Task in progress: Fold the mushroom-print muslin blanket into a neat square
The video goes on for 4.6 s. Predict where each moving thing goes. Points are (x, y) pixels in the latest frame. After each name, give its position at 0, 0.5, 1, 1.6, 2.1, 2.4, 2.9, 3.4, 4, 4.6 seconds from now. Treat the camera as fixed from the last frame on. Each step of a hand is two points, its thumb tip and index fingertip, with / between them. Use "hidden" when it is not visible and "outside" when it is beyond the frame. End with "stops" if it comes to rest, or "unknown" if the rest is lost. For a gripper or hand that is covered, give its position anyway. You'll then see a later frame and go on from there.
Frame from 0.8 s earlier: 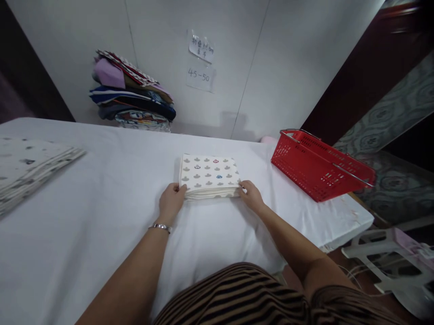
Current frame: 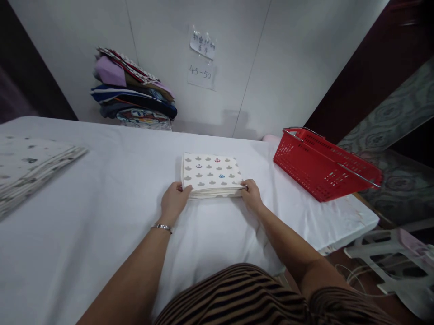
left hand: (190, 186)/(184, 187) (201, 193)/(204, 187) (198, 192)/(204, 188) (222, 190)/(225, 185) (226, 189)/(225, 186) (214, 191)/(220, 187) (222, 190)/(222, 187) (209, 186)/(214, 186) (198, 195)/(207, 193) (196, 199)/(206, 194)
right hand: (244, 192)/(240, 187) (242, 189)/(238, 184) (239, 187)/(236, 186) (234, 187)/(231, 188) (233, 186)/(231, 186) (233, 187)/(231, 186) (234, 187)/(230, 186) (234, 187)/(230, 186) (235, 192)/(231, 192) (220, 169)/(223, 162)

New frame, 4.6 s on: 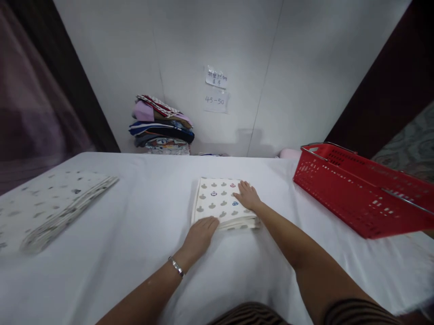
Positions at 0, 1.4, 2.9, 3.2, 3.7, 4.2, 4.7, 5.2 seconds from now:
left hand: (209, 228)/(219, 223) (201, 193)/(195, 194) (200, 191)/(201, 194) (198, 193)/(196, 191) (196, 219)/(194, 220) (196, 221)/(195, 219) (195, 215)/(196, 219) (204, 200)/(199, 205)
right hand: (234, 193)/(237, 184) (220, 199)/(222, 189) (229, 209)/(227, 199) (228, 207)/(223, 202) (200, 223)/(202, 223) (200, 223)/(201, 227) stops

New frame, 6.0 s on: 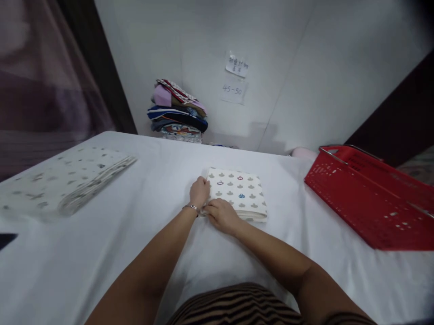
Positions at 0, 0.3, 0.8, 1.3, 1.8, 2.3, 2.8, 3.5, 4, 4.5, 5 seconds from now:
left hand: (208, 181)/(207, 183) (208, 181)/(207, 179) (207, 182)/(205, 183) (206, 182)/(203, 183) (210, 188)/(206, 186) (210, 187)/(206, 185) (210, 188)/(205, 184) (225, 218)/(225, 209) (221, 217)/(225, 209) (219, 216)/(225, 209) (217, 220)/(225, 209)
right hand: (208, 215)/(202, 212) (234, 203)/(230, 195) (243, 197)/(241, 189) (254, 186)/(257, 179) (255, 181)/(259, 174) (265, 196)/(263, 195) (263, 200)/(263, 196) (270, 213)/(268, 206) (269, 209)/(266, 203) (270, 212)/(267, 207) (270, 213)/(267, 206)

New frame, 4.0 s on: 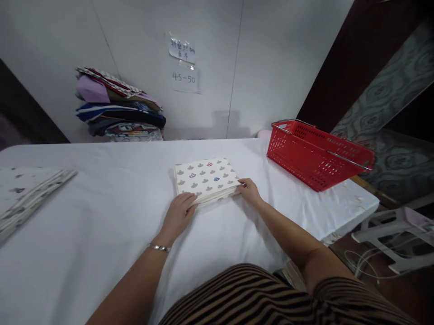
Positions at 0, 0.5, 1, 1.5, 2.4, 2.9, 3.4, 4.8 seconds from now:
white patterned muslin blanket: (207, 181) (208, 181) (208, 182) (207, 182) (225, 186) stops
left hand: (195, 204)/(198, 197) (194, 204)/(198, 197) (193, 209)/(198, 197) (195, 207)/(196, 199) (194, 201)/(199, 197) (195, 190)/(190, 178) (193, 189)/(194, 179) (187, 186)/(192, 181)
right hand: (239, 186)/(237, 182) (241, 188)/(238, 185) (241, 189)/(238, 184) (235, 179)/(238, 185) (245, 175)/(243, 170) (207, 205)/(204, 188) (215, 200)/(205, 185) (216, 207)/(205, 192)

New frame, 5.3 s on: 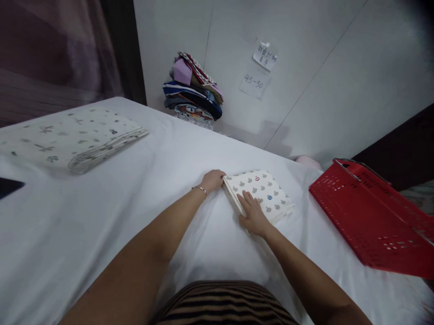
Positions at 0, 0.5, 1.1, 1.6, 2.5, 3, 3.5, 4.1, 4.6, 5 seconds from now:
left hand: (222, 180)/(227, 180) (222, 182)/(224, 175) (231, 191)/(231, 196) (232, 191)/(234, 195) (236, 191)/(234, 194) (234, 192)/(233, 193) (234, 194)/(234, 193) (231, 187)/(230, 189) (231, 185)/(229, 188) (231, 181)/(227, 185)
right hand: (242, 217)/(237, 196) (238, 194)/(239, 195) (239, 194)/(238, 199) (235, 202)/(236, 198) (242, 197)/(238, 194) (239, 200)/(234, 195) (240, 197)/(237, 195) (241, 195)/(241, 194) (240, 193)/(238, 193) (271, 171)/(269, 175)

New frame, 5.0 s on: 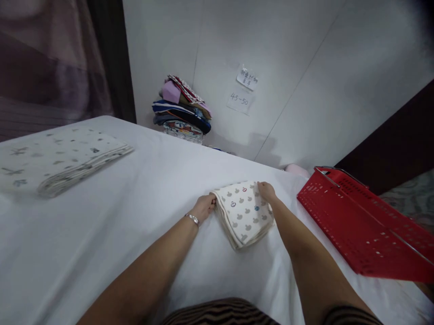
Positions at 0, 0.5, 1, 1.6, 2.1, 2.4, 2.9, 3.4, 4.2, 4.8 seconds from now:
left hand: (218, 196)/(214, 200) (217, 194)/(211, 199) (214, 194)/(209, 199) (218, 202)/(217, 206) (214, 205)/(219, 201) (213, 203)/(219, 200) (214, 197)/(210, 194) (212, 197)/(214, 195) (219, 197)/(218, 201) (218, 201)/(217, 203)
right hand: (259, 182)/(257, 187) (250, 181)/(252, 186) (249, 182)/(249, 184) (249, 181)/(249, 181) (216, 208)/(220, 197) (225, 204)/(221, 194) (227, 203)/(221, 192) (227, 203)/(221, 192) (221, 200)/(218, 193) (221, 196)/(219, 196)

